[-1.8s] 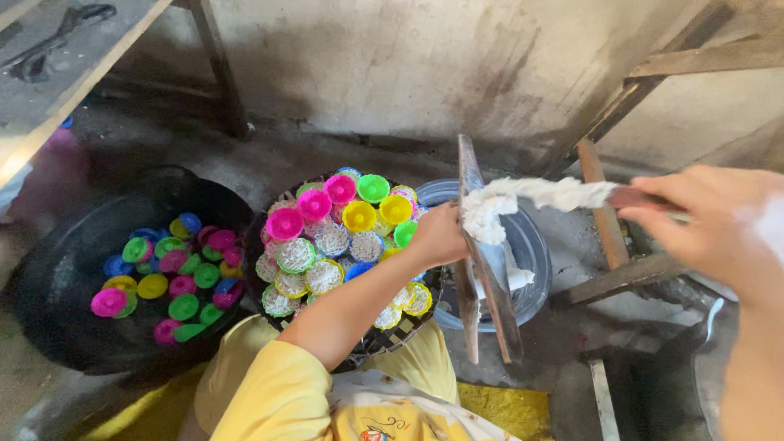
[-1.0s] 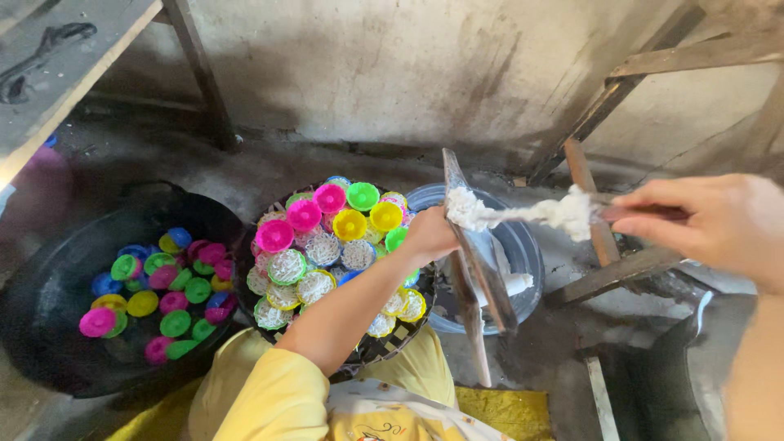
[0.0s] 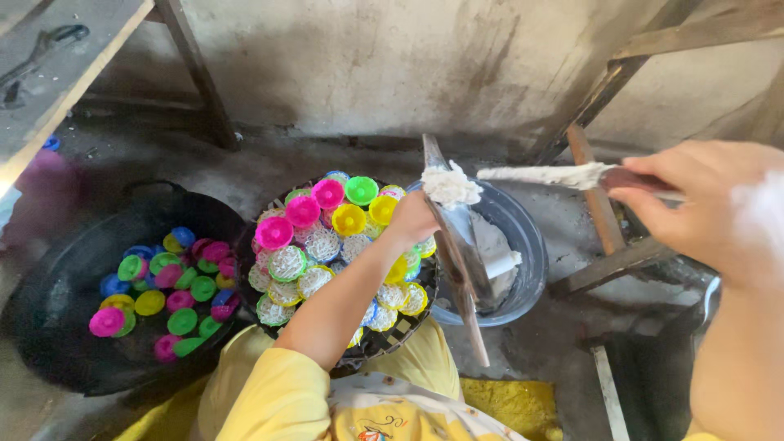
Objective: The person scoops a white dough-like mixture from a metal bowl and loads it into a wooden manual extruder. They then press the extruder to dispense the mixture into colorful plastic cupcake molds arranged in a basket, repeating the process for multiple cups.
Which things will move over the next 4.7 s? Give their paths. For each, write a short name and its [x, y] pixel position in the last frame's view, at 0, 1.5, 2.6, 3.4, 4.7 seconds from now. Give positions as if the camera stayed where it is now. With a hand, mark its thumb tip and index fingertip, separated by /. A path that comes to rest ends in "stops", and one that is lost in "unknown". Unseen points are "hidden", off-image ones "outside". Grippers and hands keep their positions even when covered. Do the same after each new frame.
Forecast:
wooden extruder handle with metal barrel: [453, 211] [459, 209] [315, 237] [341, 217] [355, 246]
wooden plunger handle with white rod: [463, 282] [463, 281] [416, 205] [372, 201] [374, 214]
wooden-handled spatula: [606, 178] [527, 243] [455, 300] stops
left hand: [457, 217]/[456, 199] [456, 205]/[453, 198] [333, 257]/[333, 226] [353, 245]/[348, 212] [244, 146]/[270, 143]
right hand: [603, 194]/[614, 172] [526, 249]/[537, 235] [382, 293]/[445, 181] [390, 279]/[388, 220] [433, 250]/[429, 276]

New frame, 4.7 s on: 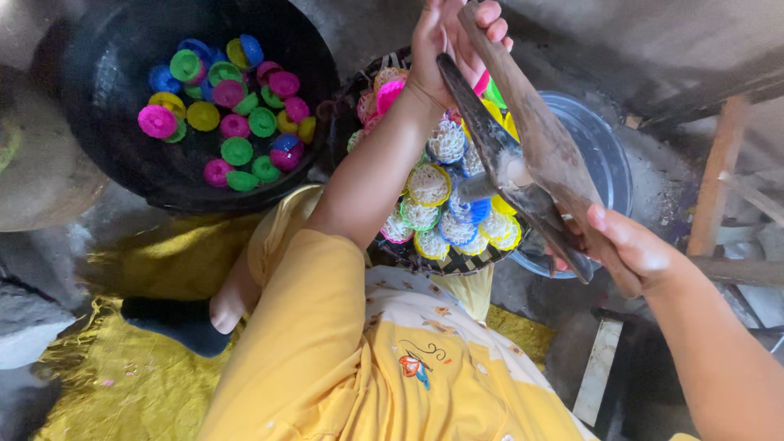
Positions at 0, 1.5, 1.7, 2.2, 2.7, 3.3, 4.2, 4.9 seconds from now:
wooden extruder handle with metal barrel: [508, 172] [513, 168] [545, 178] [537, 189] [538, 188] [530, 180] [543, 179] [572, 186]
wooden plunger handle with white rod: [551, 147] [557, 166] [595, 176] [570, 177] [570, 171] [560, 164] [565, 171] [598, 188]
left hand: outside/[469, 1] outside/[497, 2] outside/[563, 4] [478, 23]/[541, 22] [478, 18]/[538, 27] [481, 5]/[526, 26] [514, 144]/[483, 156] [507, 193]/[485, 190]
right hand: [598, 213]/[553, 225] [591, 240]/[558, 236] [633, 236]/[572, 250] [606, 227]/[584, 260] [603, 222]/[594, 253] [585, 220]/[585, 242] [576, 238]/[570, 236] [604, 249]/[594, 249]

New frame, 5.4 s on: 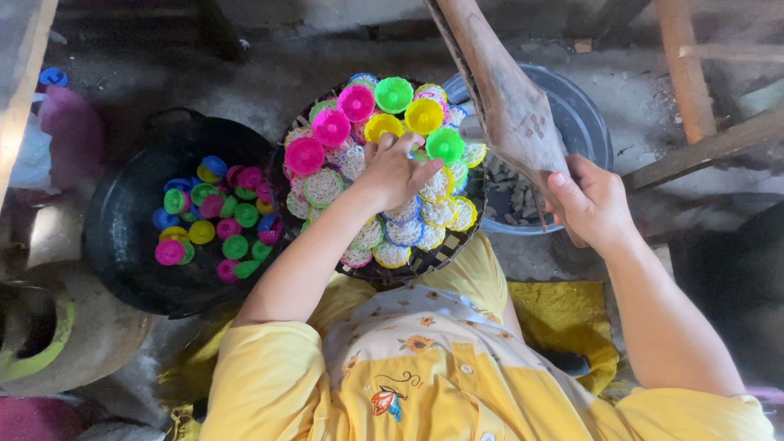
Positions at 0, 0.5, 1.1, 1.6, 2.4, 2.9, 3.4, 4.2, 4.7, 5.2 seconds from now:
wooden extruder handle with metal barrel: [492, 132] [441, 102] [460, 202] [378, 179] [236, 206] hidden hidden [338, 167] [563, 169] [545, 118]
wooden plunger handle with white rod: [521, 120] [476, 85] outside [567, 157] [295, 163] [257, 169] [273, 173] [464, 182] [532, 189] [521, 141]
wooden-handled spatula: hidden hidden hidden hidden [537, 200] [576, 175] [610, 153] [632, 159] [716, 111] [750, 87]
left hand: [437, 170]/[426, 176] [465, 108]/[446, 96] [459, 141]/[447, 121] [450, 150]/[439, 128] [228, 181]/[227, 158] [194, 201]/[193, 181] [194, 199]/[191, 181] [389, 177]/[381, 155] [560, 182]/[550, 156] [547, 123]/[535, 105]
right hand: [551, 174]/[548, 183] [468, 132]/[503, 84] [434, 47]/outside [531, 236]/[597, 128] [536, 155]/[551, 152] [575, 180]/[573, 182] [578, 158]/[579, 159] [627, 175]/[632, 160] [722, 129]/[715, 99] [757, 104]/[783, 72]

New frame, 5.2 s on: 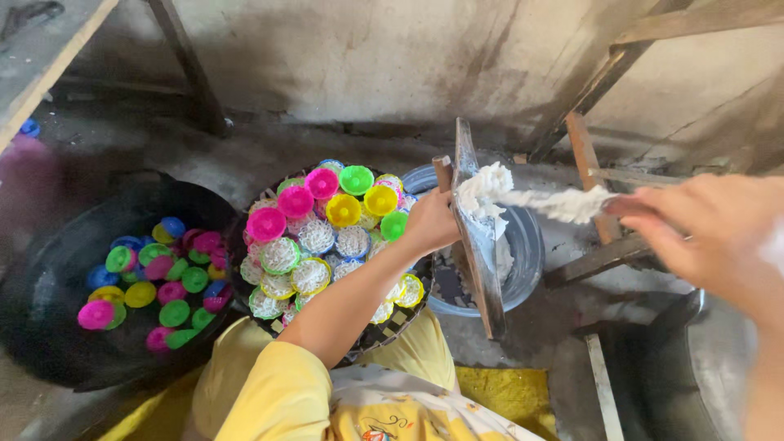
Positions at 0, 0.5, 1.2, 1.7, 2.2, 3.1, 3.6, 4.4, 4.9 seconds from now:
wooden extruder handle with metal barrel: [475, 214] [503, 238] [495, 230] [473, 201] [460, 188] [371, 162] [337, 226] [319, 243] [390, 213]
wooden plunger handle with white rod: [456, 233] [475, 267] [476, 262] [471, 250] [487, 246] [438, 232] [483, 242] [351, 211] [434, 207]
wooden-handled spatula: [612, 205] [600, 226] [576, 222] [576, 199] [552, 226] [569, 225] [475, 276] stops
left hand: [477, 219]/[468, 203] [496, 246]/[486, 225] [494, 237]/[482, 220] [470, 206]/[460, 195] [468, 196]/[464, 180] [409, 175]/[401, 156] [345, 262]/[363, 170] [317, 262]/[317, 232] [379, 224]/[375, 203]
right hand: [625, 218]/[638, 195] [556, 241]/[559, 234] [576, 226]/[601, 222] [588, 205]/[603, 199] [557, 234]/[564, 221] [553, 234]/[572, 221] [557, 272]/[453, 240] [360, 319]/[332, 245] [407, 300]/[453, 154]

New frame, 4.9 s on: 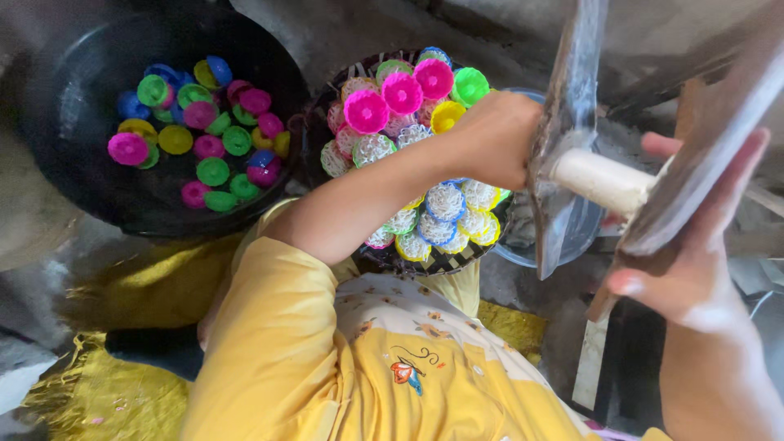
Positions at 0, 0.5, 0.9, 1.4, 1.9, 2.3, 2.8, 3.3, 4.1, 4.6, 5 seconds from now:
wooden extruder handle with metal barrel: [561, 165] [618, 245] [580, 147] [550, 144] [556, 143] [534, 143] [557, 155] [556, 94] [540, 102] [524, 98] [549, 116]
wooden plunger handle with white rod: [680, 196] [738, 268] [670, 133] [609, 135] [605, 135] [576, 138] [605, 151] [603, 85] [569, 84] [552, 84] [573, 100]
left hand: [542, 172]/[546, 147] [686, 75]/[721, 51] [593, 3]/[604, 22] [518, 0]/[549, 33] outside/[529, 46] outside/[513, 41] unknown
right hand: [601, 278]/[729, 141] [704, 304]/[568, 272] [696, 210]/[590, 200] [640, 199]/[573, 187] [627, 202]/[583, 202] [594, 201]/[568, 189] [627, 215]/[576, 203] [646, 128]/[574, 153] [599, 132]/[582, 166] [583, 128]/[573, 161] [608, 148]/[583, 176]

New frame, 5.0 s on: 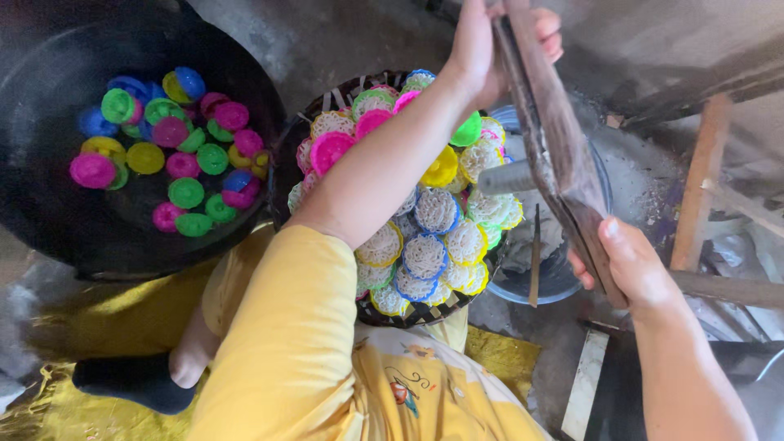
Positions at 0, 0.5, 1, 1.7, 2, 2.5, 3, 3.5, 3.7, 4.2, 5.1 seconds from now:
wooden extruder handle with metal barrel: [541, 175] [695, 237] [669, 424] [340, 408] [129, 379] [206, 325] [239, 298] [205, 350] [198, 391] [566, 302] [622, 256]
wooden plunger handle with white rod: [570, 159] [749, 232] outside outside [400, 274] [312, 251] [335, 246] [344, 289] [372, 312] [559, 377] [560, 309]
wooden-handled spatula: [535, 257] [535, 257] [535, 257] [535, 257] [539, 262] [606, 274] [579, 261] [545, 270] [552, 283] [776, 322] outside
left hand: outside/[539, 15] [631, 199]/[645, 187] [574, 385]/[591, 376] [424, 414]/[424, 373] [168, 361]/[197, 323] [162, 338]/[183, 281] [198, 322]/[211, 260] [157, 394]/[168, 314] outside/[163, 347] [570, 319]/[568, 286] [621, 258]/[610, 231]
right hand: [608, 218]/[578, 238] [772, 263]/[739, 207] outside outside [526, 261]/[555, 246] [618, 285]/[613, 280] [566, 255]/[570, 261] [547, 280]/[546, 275] [556, 289]/[560, 286] outside/[761, 334] outside

